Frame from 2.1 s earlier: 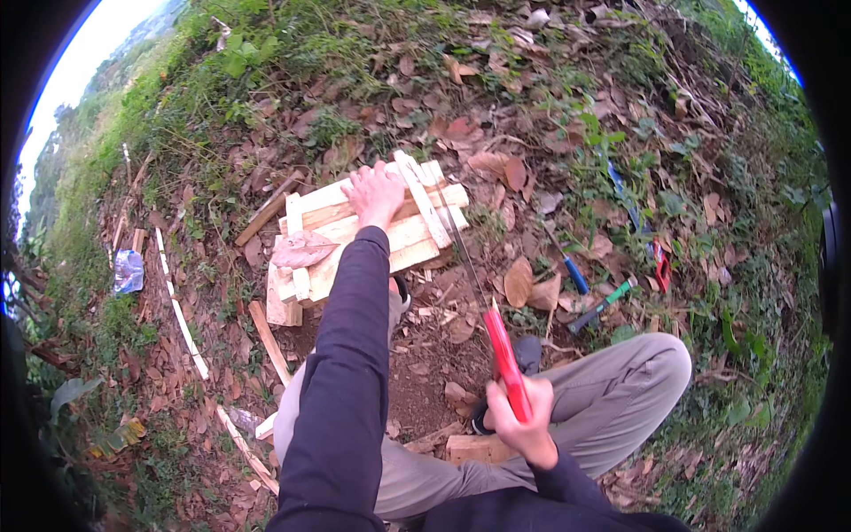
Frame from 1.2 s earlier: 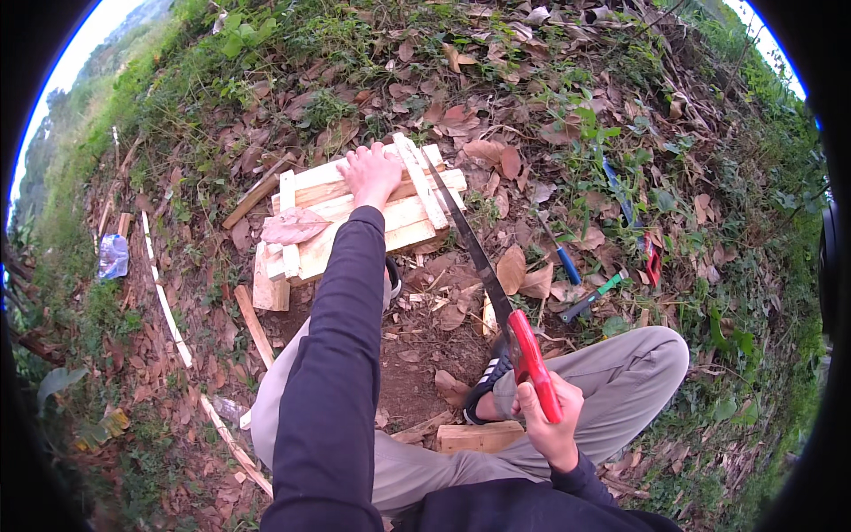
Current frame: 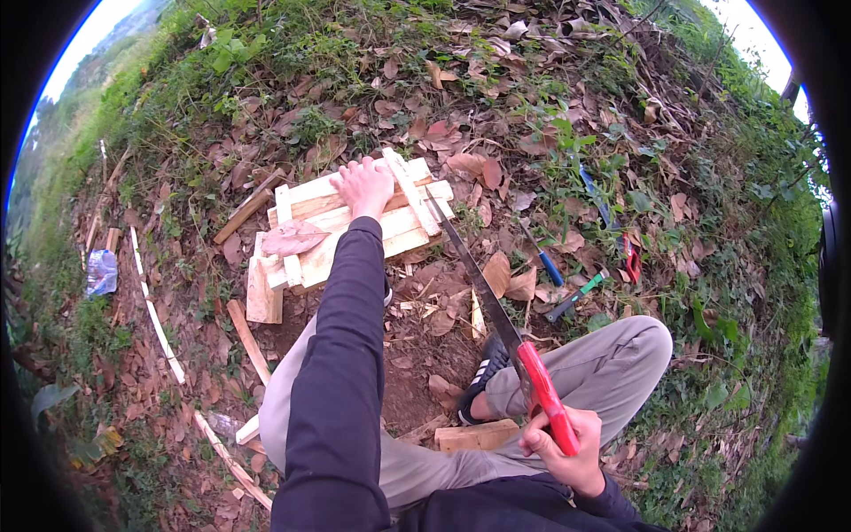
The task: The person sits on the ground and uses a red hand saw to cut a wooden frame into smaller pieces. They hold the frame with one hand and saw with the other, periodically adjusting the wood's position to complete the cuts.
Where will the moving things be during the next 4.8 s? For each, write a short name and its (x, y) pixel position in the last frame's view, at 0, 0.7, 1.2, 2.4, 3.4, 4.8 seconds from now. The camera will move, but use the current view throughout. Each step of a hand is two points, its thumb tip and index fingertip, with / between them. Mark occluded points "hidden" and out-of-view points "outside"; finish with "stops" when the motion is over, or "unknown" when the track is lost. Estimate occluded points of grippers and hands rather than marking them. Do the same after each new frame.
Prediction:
red-handled hand saw: (512, 335) (460, 231) (484, 291) (453, 222) (462, 241) (503, 273)
right hand: (523, 432)/(531, 436) (469, 304)/(481, 321) (490, 349)/(498, 362) (464, 298)/(474, 311) (471, 303)/(478, 314) (516, 356)/(527, 370)

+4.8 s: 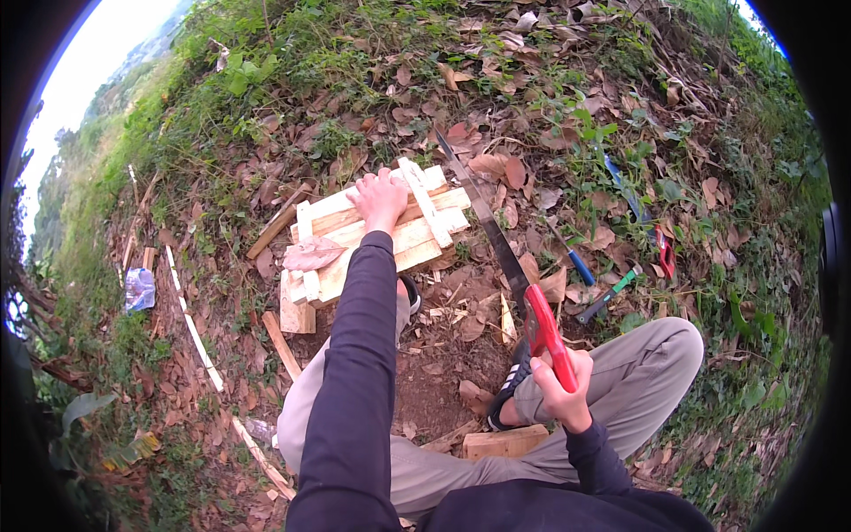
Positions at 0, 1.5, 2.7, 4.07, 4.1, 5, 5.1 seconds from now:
red-handled hand saw: (519, 279) (478, 318) (506, 299) (484, 289) (484, 289) (479, 263) (490, 279)
left hand: (393, 180)/(383, 172) (376, 177)/(368, 172) (398, 182)/(381, 175) stops
right hand: (533, 365)/(545, 378) (494, 395)/(498, 401) (508, 367)/(520, 384) (486, 354)/(497, 366) (485, 354)/(496, 366) (486, 331)/(497, 348) (496, 345)/(507, 361)

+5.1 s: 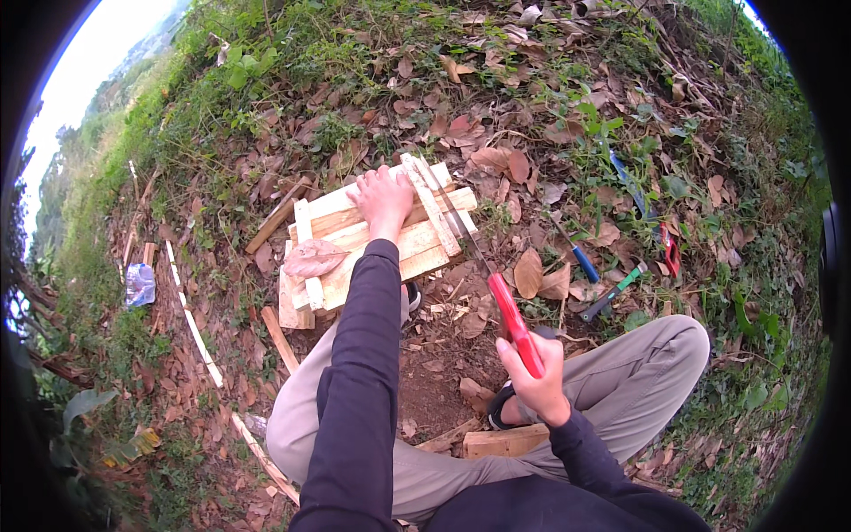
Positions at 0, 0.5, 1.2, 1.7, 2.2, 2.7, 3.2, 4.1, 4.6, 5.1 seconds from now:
red-handled hand saw: (493, 277) (485, 294) (525, 272) (530, 274) (493, 285) (490, 271) (488, 292) (506, 322) (514, 350) (509, 340)
slatted wooden frame: (378, 231) (362, 222) (369, 227) (377, 230) (384, 230) (382, 232) (372, 220) (372, 215) stops
left hand: (400, 176)/(383, 170) (380, 173)/(368, 167) (398, 175)/(384, 172) (401, 172)/(383, 168) (404, 173)/(386, 170) (400, 172)/(384, 168) (392, 166)/(378, 163) stops
right hand: (499, 345)/(510, 361) (496, 369)/(503, 373) (538, 339)/(541, 350) (548, 347)/(550, 366) (505, 355)/(510, 366) (495, 334)/(499, 346) (493, 360)/(501, 373) (512, 403)/(525, 415) (522, 432)/(537, 444) (520, 410)/(527, 424)

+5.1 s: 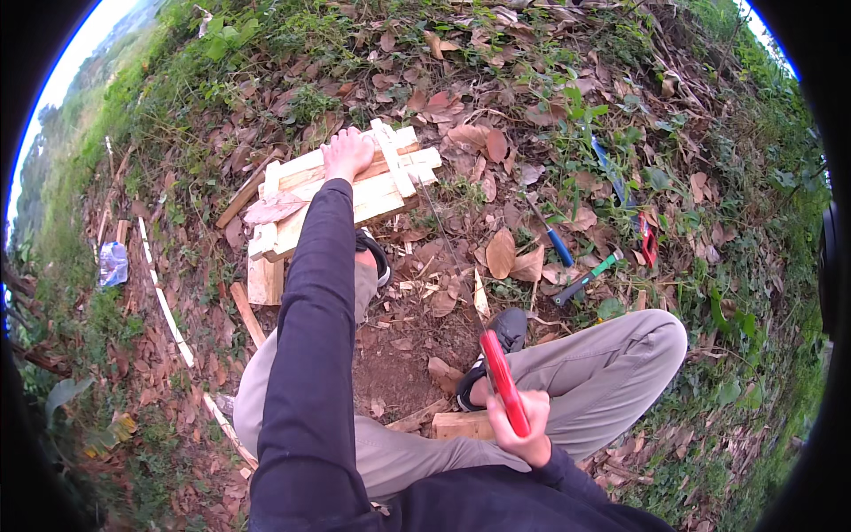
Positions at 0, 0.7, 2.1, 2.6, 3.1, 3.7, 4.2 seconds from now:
red-handled hand saw: (480, 322) (495, 371) (478, 297) (457, 249) (440, 203) (465, 261) (451, 216)
slatted wooden frame: (343, 188) (343, 187) (343, 191) (349, 195) (351, 198) (351, 198) (362, 199)
left hand: (370, 140)/(356, 135) (371, 134)/(355, 131) (371, 137)/(354, 132) (376, 141)/(360, 136) (376, 144)/(363, 139) (382, 148)/(367, 143) (386, 150)/(371, 144)
right hand: (489, 395)/(496, 410) (503, 448)/(510, 456) (484, 353)/(492, 369) (462, 316)/(471, 332) (448, 280)/(458, 298) (473, 326)/(478, 338) (458, 293)/(467, 309)

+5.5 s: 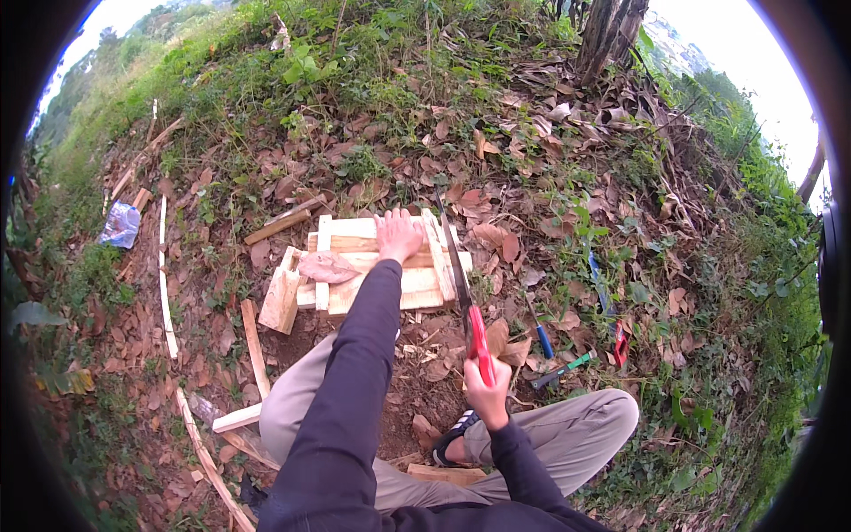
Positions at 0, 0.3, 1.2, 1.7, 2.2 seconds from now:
red-handled hand saw: (469, 305) (478, 291) (475, 300) (481, 342) (481, 306)
right hand: (470, 369)/(474, 381) (472, 353)/(473, 365) (477, 361)/(478, 371) (480, 392)/(483, 402) (482, 359)/(483, 370)

